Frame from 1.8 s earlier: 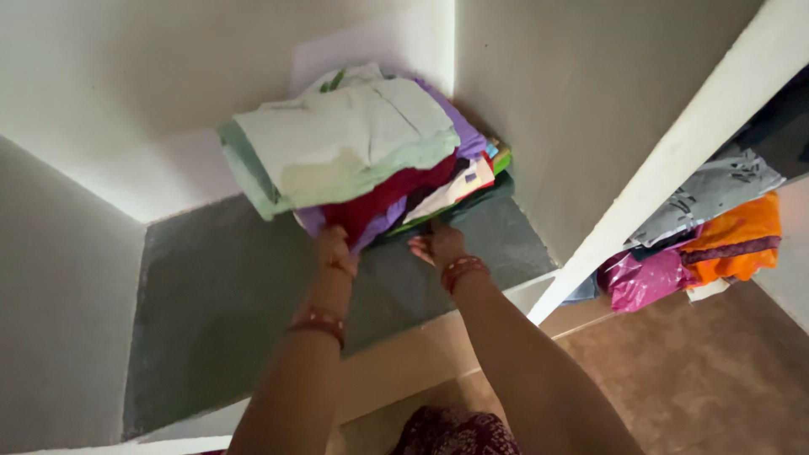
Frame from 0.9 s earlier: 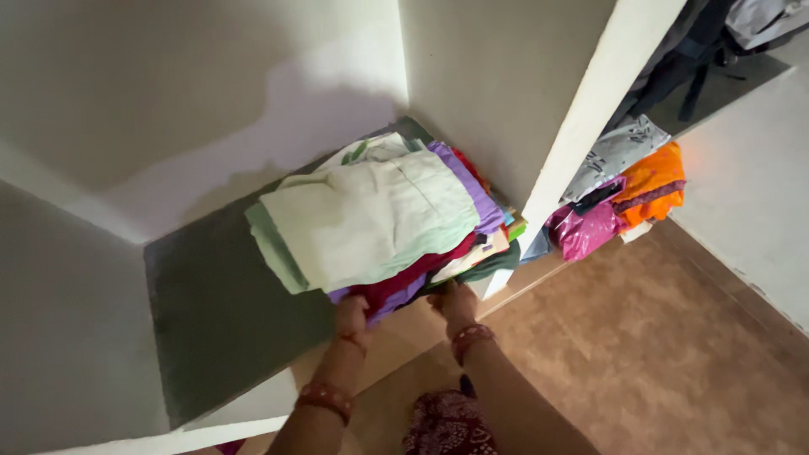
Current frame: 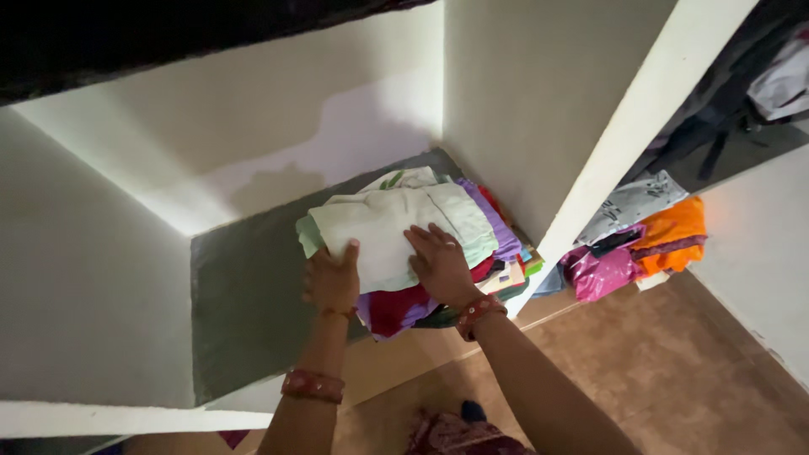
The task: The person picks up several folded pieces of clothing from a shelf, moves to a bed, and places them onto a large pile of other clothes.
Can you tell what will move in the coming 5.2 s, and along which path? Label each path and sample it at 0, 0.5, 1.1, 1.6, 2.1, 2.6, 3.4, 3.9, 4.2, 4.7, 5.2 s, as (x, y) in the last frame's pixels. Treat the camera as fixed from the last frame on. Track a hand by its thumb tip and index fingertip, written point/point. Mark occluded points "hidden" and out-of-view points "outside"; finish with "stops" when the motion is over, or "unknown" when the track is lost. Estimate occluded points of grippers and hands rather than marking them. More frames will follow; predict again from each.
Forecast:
cream folded cloth: (386, 230) (416, 215) (526, 217) (593, 291) (537, 334) (458, 385) outside hidden hidden hidden hidden
sage green folded cloth: (310, 234) (310, 234) (386, 237) (409, 225) (507, 281) (374, 387) outside outside hidden hidden hidden
left hand: (355, 244)/(328, 247) (441, 260)/(443, 243) (339, 244)/(314, 254) (352, 212)/(344, 196) (506, 346)/(503, 298) (393, 452)/(369, 404) outside unknown
right hand: (412, 259)/(407, 231) (452, 226)/(420, 230) (588, 230)/(553, 213) (662, 303)/(620, 268) (583, 298)/(529, 283) (487, 363)/(434, 359) outside unknown

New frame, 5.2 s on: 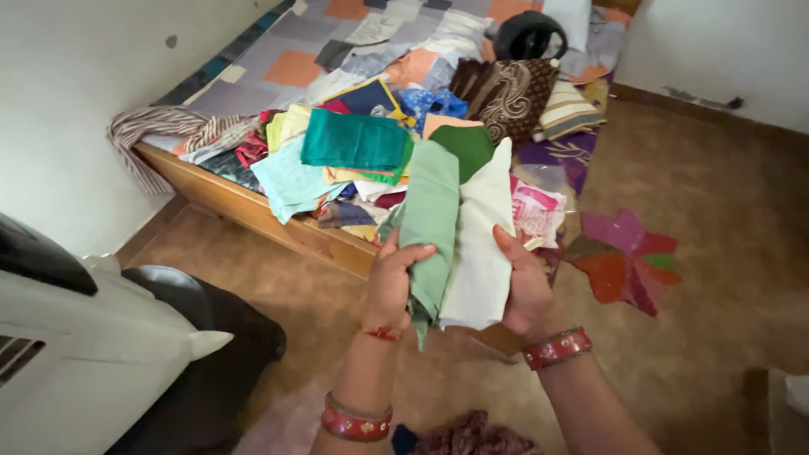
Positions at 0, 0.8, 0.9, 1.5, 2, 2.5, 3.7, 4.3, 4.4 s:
cream folded cloth: (483, 246) (430, 91) (434, 74) (390, 119) (366, 129) (366, 129) hidden hidden hidden
sage green folded cloth: (429, 227) (416, 132) (418, 116) (381, 171) (351, 191) (351, 191) hidden hidden hidden
left hand: (428, 248)/(430, 216) (409, 107)/(395, 101) (417, 98)/(414, 91) (358, 112)/(363, 115) (392, 130)/(391, 139) (464, 183)/(470, 167) outside outside outside
right hand: (498, 228)/(463, 219) (426, 89)/(410, 94) (425, 85)/(411, 92) (365, 114)/(367, 114) (409, 150)/(432, 142) (476, 209)/(515, 227) outside outside outside

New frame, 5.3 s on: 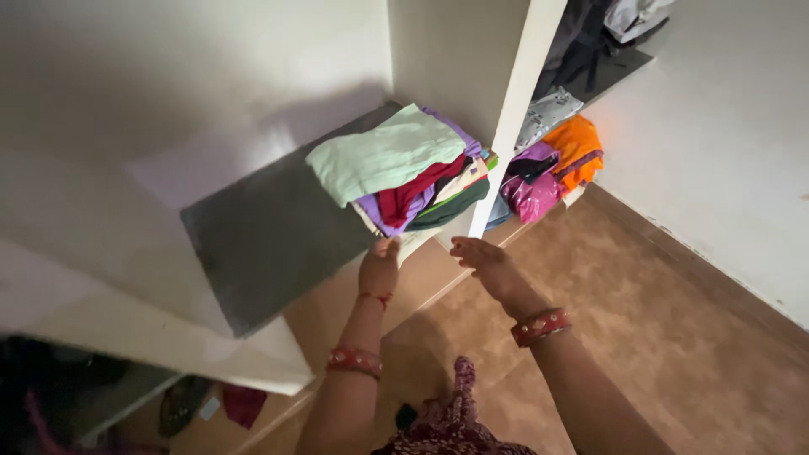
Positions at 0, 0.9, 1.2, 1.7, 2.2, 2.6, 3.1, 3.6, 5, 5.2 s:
light mint green folded cloth: (386, 154) (412, 168) (477, 179) (547, 268) (550, 264) (512, 265) (448, 398) outside hidden hidden
maroon folded cloth: (411, 193) (411, 193) (411, 193) (399, 195) (385, 196) (468, 134) (457, 293) outside hidden hidden
left hand: (398, 244)/(392, 246) (388, 164)/(382, 159) (496, 205)/(491, 184) (404, 229)/(363, 226) (376, 206)/(346, 224) (456, 219)/(425, 179) (479, 328)/(474, 316) outside unknown
right hand: (466, 250)/(455, 244) (466, 252)/(485, 223) (481, 241)/(522, 196) (574, 256)/(566, 248) (574, 250)/(564, 241) (543, 249)/(519, 238) (470, 283)/(446, 274) (323, 389)/(280, 388) unknown

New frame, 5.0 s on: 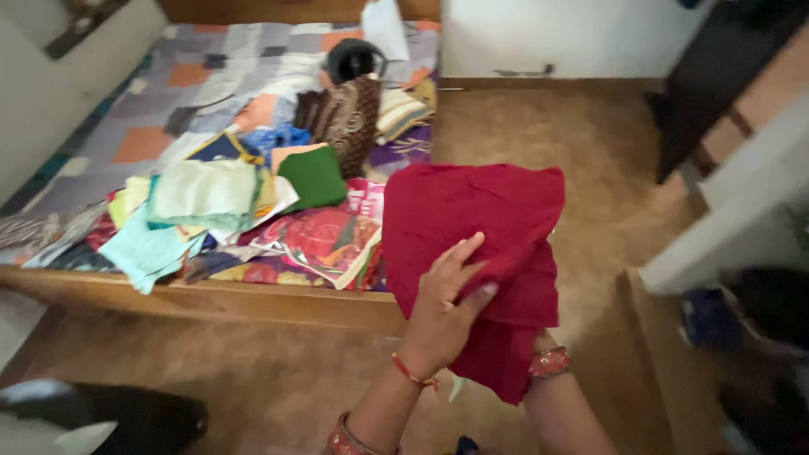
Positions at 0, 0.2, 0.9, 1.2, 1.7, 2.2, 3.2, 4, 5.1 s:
light mint green folded cloth: hidden hidden (266, 221) (222, 186) (195, 129) hidden hidden (209, 50) (176, 56)
maroon folded cloth: (474, 253) (425, 230) (249, 156) (204, 130) (186, 88) (201, 71) (187, 56) (145, 49) (177, 145)
left hand: (488, 287)/(490, 252) (345, 212)/(374, 200) (43, 197)/(59, 165) (5, 175)/(15, 147) (38, 94)/(54, 72) (151, 55)/(158, 53) (129, 49)/(154, 44) (105, 42)/(115, 37) (218, 137)/(227, 151)

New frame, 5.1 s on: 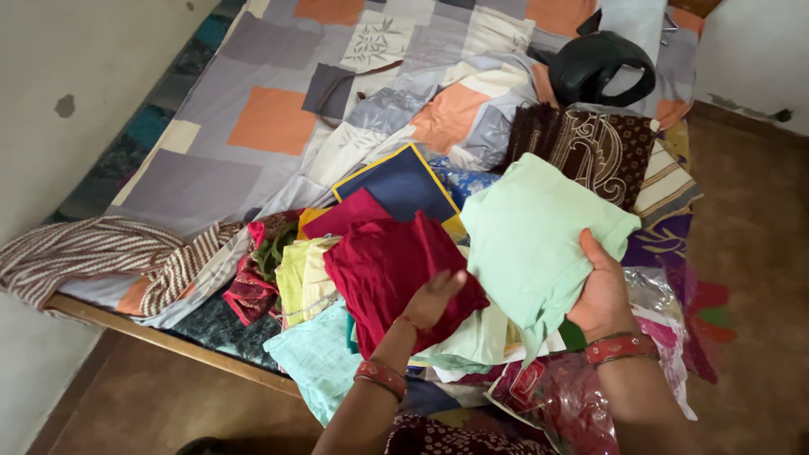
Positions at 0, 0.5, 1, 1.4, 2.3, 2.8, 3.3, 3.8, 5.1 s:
light mint green folded cloth: (537, 240) (469, 279) (436, 301) (428, 300) (469, 326) hidden hidden hidden hidden
maroon folded cloth: (396, 272) (367, 263) (367, 263) (367, 263) (367, 263) hidden hidden hidden hidden
left hand: (467, 283)/(447, 273) (428, 281)/(419, 266) (405, 307)/(391, 290) (395, 310)/(375, 291) outside/(665, 443) outside outside outside outside
right hand: (590, 232)/(561, 223) (564, 257)/(552, 265) (571, 283)/(552, 283) (588, 363)/(562, 349) outside outside outside outside unknown

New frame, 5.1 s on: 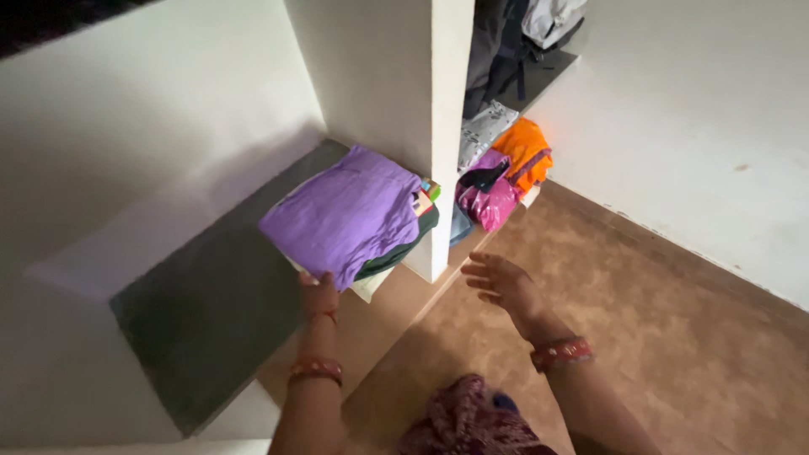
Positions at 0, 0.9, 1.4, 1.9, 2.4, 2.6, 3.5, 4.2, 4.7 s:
purple folded cloth: (344, 217) (475, 233) (521, 266) (499, 267) (465, 250) (474, 255) (378, 319) outside hidden
black folded cloth: hidden (355, 258) (354, 249) (340, 246) (378, 226) (426, 221) (332, 334) outside hidden
left hand: (329, 269)/(308, 268) (497, 333)/(482, 280) (328, 285)/(299, 285) (307, 269)/(284, 280) (398, 256)/(390, 248) (457, 265)/(442, 238) (382, 350)/(351, 335) outside outside
right hand: (493, 259)/(472, 256) (476, 279)/(472, 264) (556, 267)/(529, 260) (540, 260)/(513, 253) (485, 245)/(461, 243) (473, 239)/(455, 240) (369, 315)/(358, 334) outside outside

